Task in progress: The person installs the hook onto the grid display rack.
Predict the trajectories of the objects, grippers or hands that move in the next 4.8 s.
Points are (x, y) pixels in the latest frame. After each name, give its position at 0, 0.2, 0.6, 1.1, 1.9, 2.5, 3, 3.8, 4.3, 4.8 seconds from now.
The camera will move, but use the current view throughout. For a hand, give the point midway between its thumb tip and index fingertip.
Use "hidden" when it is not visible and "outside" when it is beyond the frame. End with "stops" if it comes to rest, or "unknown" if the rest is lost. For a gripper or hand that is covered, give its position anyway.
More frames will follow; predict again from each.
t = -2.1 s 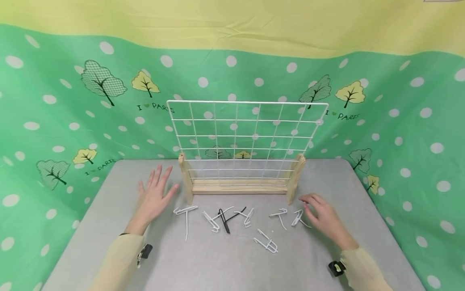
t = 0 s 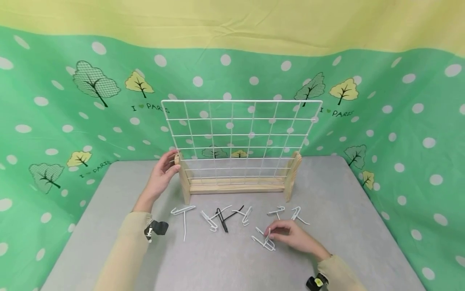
long white wire hook: (265, 241) (265, 241) (266, 241) (267, 232) (273, 199) (271, 188) (267, 178) (265, 151) (263, 141) (262, 139)
right hand: (266, 237) (266, 237) (266, 236) (268, 225) (275, 198) (275, 188) (272, 177) (270, 152) (266, 139) (264, 136)

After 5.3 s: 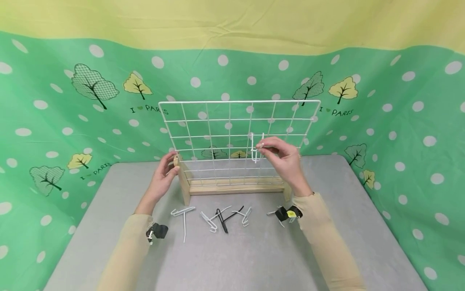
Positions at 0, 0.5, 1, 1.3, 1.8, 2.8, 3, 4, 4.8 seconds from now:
right hand: (258, 149) (257, 157) (256, 164) (259, 164) (259, 164) (277, 180) (280, 186) (300, 212) (304, 220)

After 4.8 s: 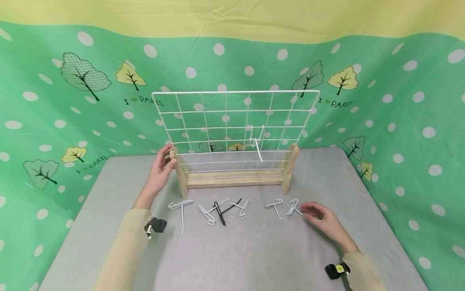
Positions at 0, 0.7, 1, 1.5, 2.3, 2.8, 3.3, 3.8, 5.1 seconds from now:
short white wire hook: (294, 209) (294, 207) (294, 209) (294, 208) (291, 207) (291, 201) (291, 194) (287, 192) (291, 169)
right hand: (301, 213) (297, 213) (296, 214) (295, 210) (292, 209) (293, 202) (293, 196) (293, 195) (295, 174)

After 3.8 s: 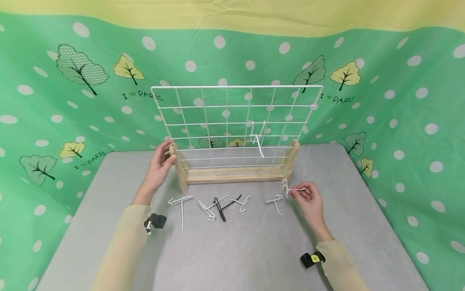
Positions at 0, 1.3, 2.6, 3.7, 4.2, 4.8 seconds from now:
short white wire hook: (289, 189) (291, 167) (303, 135) (300, 130) (300, 128) (297, 133)
right hand: (294, 192) (296, 171) (308, 140) (304, 132) (303, 130) (298, 135)

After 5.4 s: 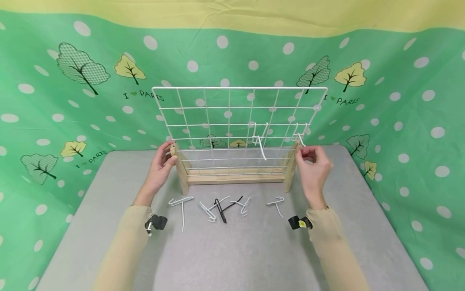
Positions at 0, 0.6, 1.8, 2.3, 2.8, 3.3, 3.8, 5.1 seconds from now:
short white wire hook: (276, 204) (276, 204) (276, 204) (276, 204) (276, 202) (271, 203) (272, 198) (267, 188)
right hand: (301, 151) (297, 167) (286, 194) (281, 206) (275, 208) (269, 206) (272, 203) (264, 190)

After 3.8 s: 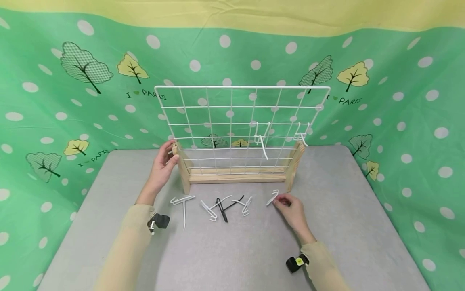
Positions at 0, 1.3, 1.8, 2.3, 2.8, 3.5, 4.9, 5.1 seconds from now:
short white wire hook: (274, 198) (269, 187) (256, 178) (246, 168) (242, 160) (233, 145) (224, 132) (222, 135)
right hand: (273, 202) (265, 190) (254, 182) (243, 172) (240, 165) (231, 151) (221, 136) (221, 139)

